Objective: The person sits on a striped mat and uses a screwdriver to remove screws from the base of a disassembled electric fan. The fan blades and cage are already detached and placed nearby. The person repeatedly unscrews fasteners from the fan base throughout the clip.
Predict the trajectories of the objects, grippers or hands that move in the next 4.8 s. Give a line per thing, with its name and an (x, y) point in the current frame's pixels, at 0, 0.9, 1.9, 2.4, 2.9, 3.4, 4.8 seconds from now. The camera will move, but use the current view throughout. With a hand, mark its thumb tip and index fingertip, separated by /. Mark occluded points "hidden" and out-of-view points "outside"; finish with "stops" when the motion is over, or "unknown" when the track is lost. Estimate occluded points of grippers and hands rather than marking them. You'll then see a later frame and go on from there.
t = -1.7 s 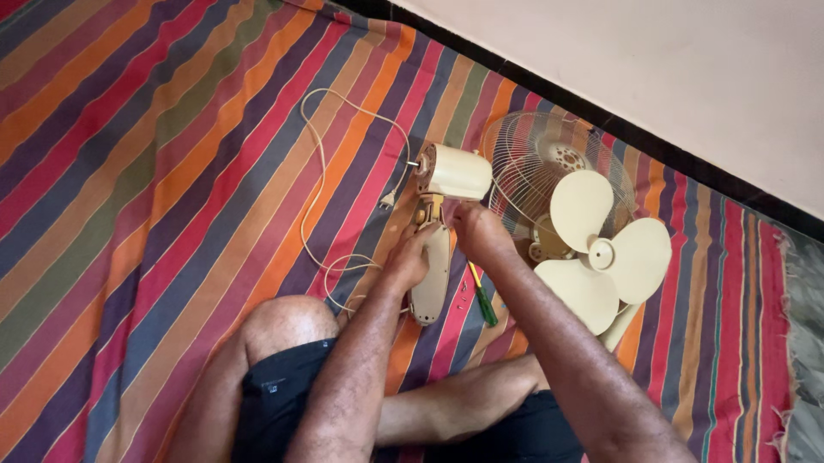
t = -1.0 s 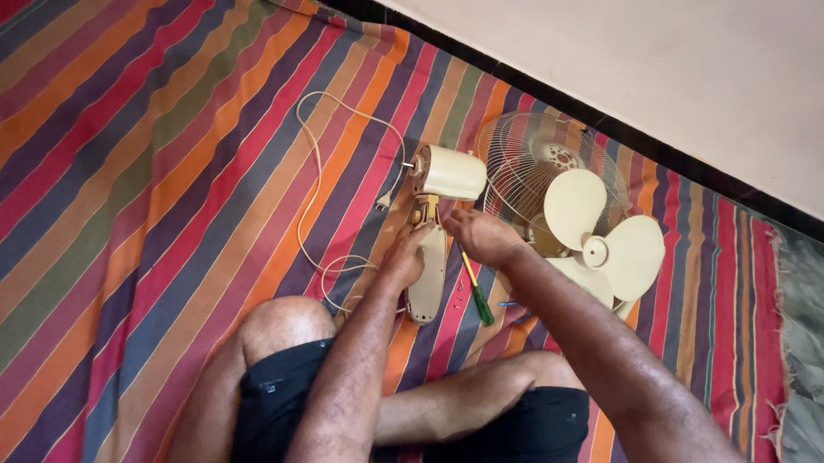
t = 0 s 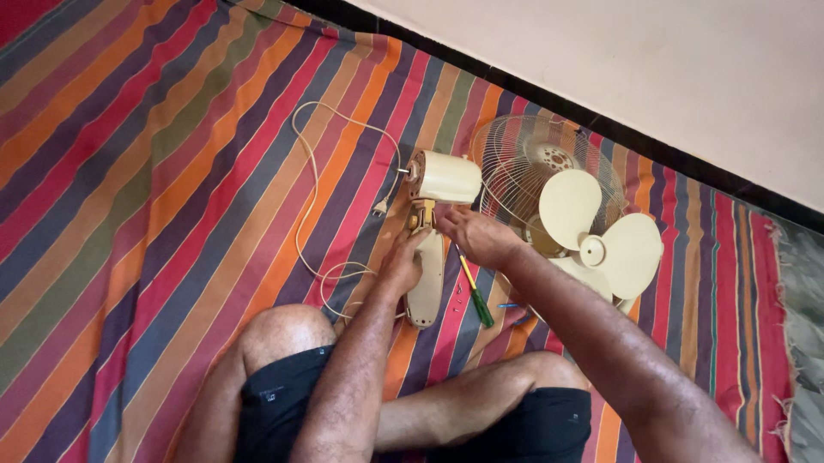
small green-handled screwdriver: hidden (446, 264) (480, 239) (469, 237) (463, 234) stops
left hand: (415, 256)/(427, 229) (422, 263)/(429, 229) (432, 256)/(441, 230) stops
right hand: (456, 236)/(443, 222) (456, 246)/(459, 234) (466, 235)/(471, 232) (457, 236)/(463, 231) stops

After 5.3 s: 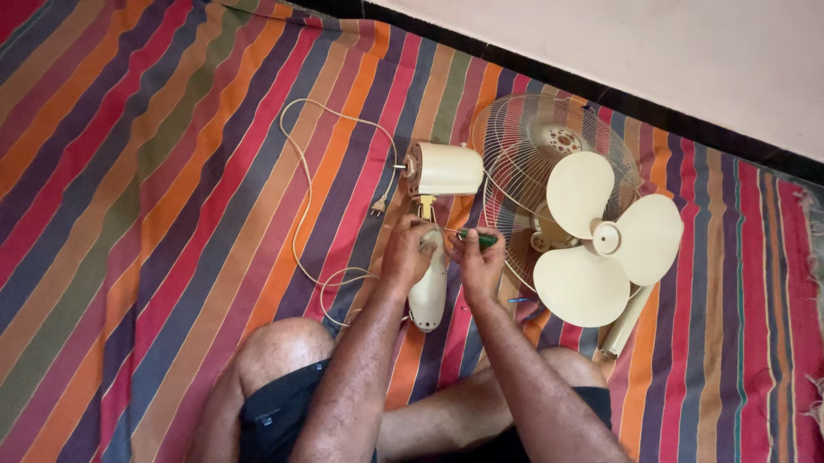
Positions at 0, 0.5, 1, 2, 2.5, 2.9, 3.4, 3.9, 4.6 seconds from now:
small green-handled screwdriver: (474, 238) (470, 243) (468, 240) (447, 224) stops
right hand: (472, 233)/(478, 231) (473, 239)/(478, 239) (470, 237)/(476, 236) (443, 228)/(446, 218) (445, 226)/(448, 215) (447, 225)/(447, 218) (456, 232)/(447, 219) (457, 232)/(449, 230) (459, 232)/(459, 222)

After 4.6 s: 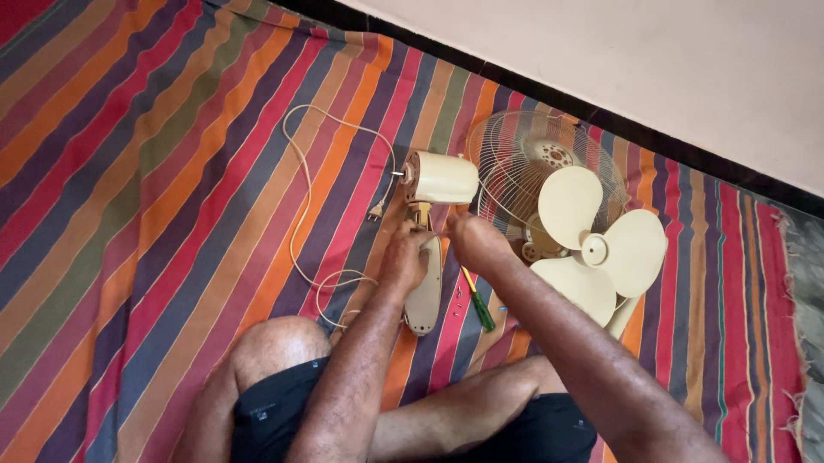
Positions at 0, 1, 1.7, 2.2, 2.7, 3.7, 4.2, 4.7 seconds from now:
small green-handled screwdriver: (444, 233) (488, 244) (467, 262) (467, 253) (475, 248) (474, 266) (502, 290) (497, 308)
left hand: (424, 254)/(433, 234) (427, 234)/(435, 231) (429, 234)/(442, 215) (447, 242)/(447, 237) (447, 235)/(452, 237) (404, 208)/(416, 202) (474, 295)/(489, 283) (479, 312)/(492, 290)
right hand: (458, 239)/(457, 230) (481, 243)/(484, 243) (473, 263)/(472, 257) (482, 254)/(483, 251) (488, 248)/(487, 246) (482, 278)/(474, 277) (508, 292)/(504, 284) (495, 313)/(490, 301)

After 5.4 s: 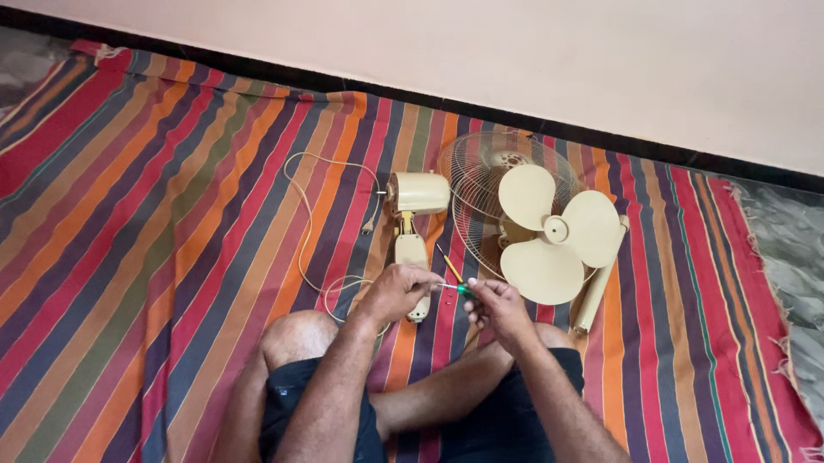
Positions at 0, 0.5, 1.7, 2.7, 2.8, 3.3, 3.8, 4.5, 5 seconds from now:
small green-handled screwdriver: (462, 289) (459, 291) (444, 233) (443, 231) (441, 230) (435, 226) (429, 232) (430, 236) (427, 239)
left hand: (436, 288)/(443, 282) (437, 294)/(444, 287) (419, 265)/(419, 239) stops
right hand: (475, 282)/(468, 293) (469, 281)/(466, 285) (435, 231)/(438, 228) (433, 231)/(437, 227) (432, 229)/(435, 226) (430, 227)/(430, 217) (432, 236)/(427, 227) (444, 239)/(432, 233) (440, 242)/(432, 238)

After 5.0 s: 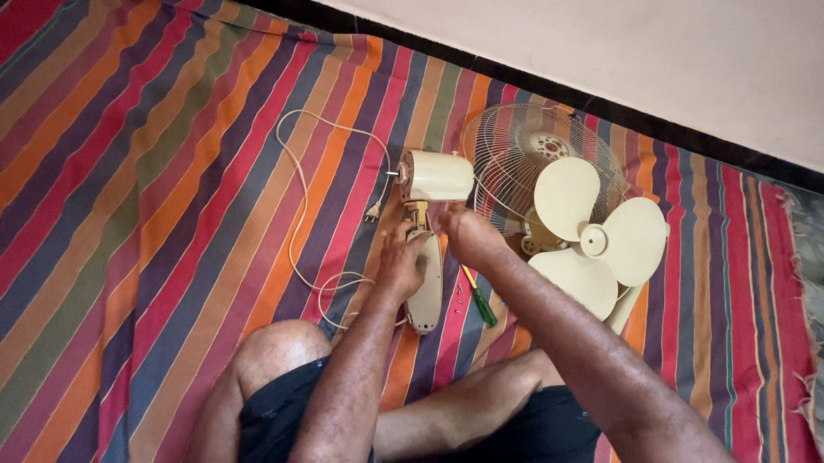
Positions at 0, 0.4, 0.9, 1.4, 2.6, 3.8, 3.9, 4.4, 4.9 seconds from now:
right hand: (455, 234)/(447, 229) (452, 239)/(458, 237) (454, 241)/(441, 230) (455, 237)/(448, 231) (457, 246)/(443, 233) (446, 238)/(447, 232) (449, 241)/(450, 235) (440, 233)/(451, 232) (463, 252)/(449, 243)

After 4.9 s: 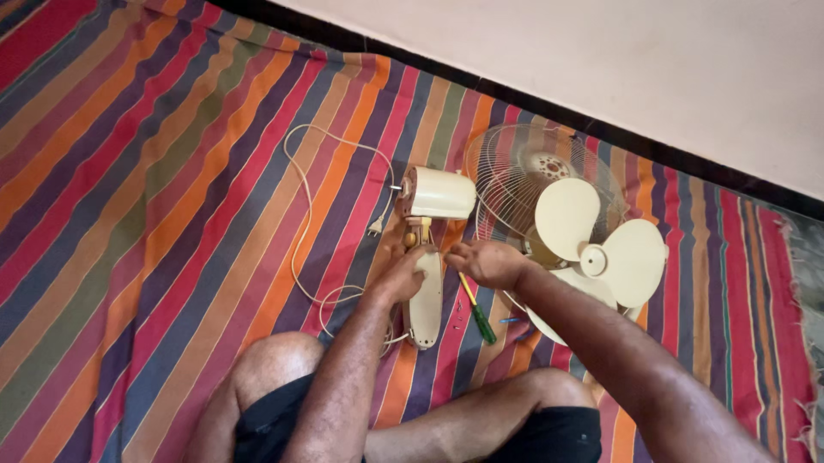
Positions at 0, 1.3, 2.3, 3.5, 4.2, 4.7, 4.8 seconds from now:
small green-handled screwdriver: (445, 255) (448, 247) (444, 244) (452, 240) (444, 240) (439, 239) (438, 239)
left hand: (422, 278)/(431, 251) (421, 273)/(434, 244) (417, 273)/(434, 243) (419, 275)/(428, 242) (421, 263)/(397, 235) stops
right hand: (465, 267)/(451, 257) (452, 256)/(461, 248) (452, 259)/(445, 245) (460, 249)/(460, 241) (433, 237)/(443, 241) (435, 242)/(442, 242) (436, 245)/(443, 242)

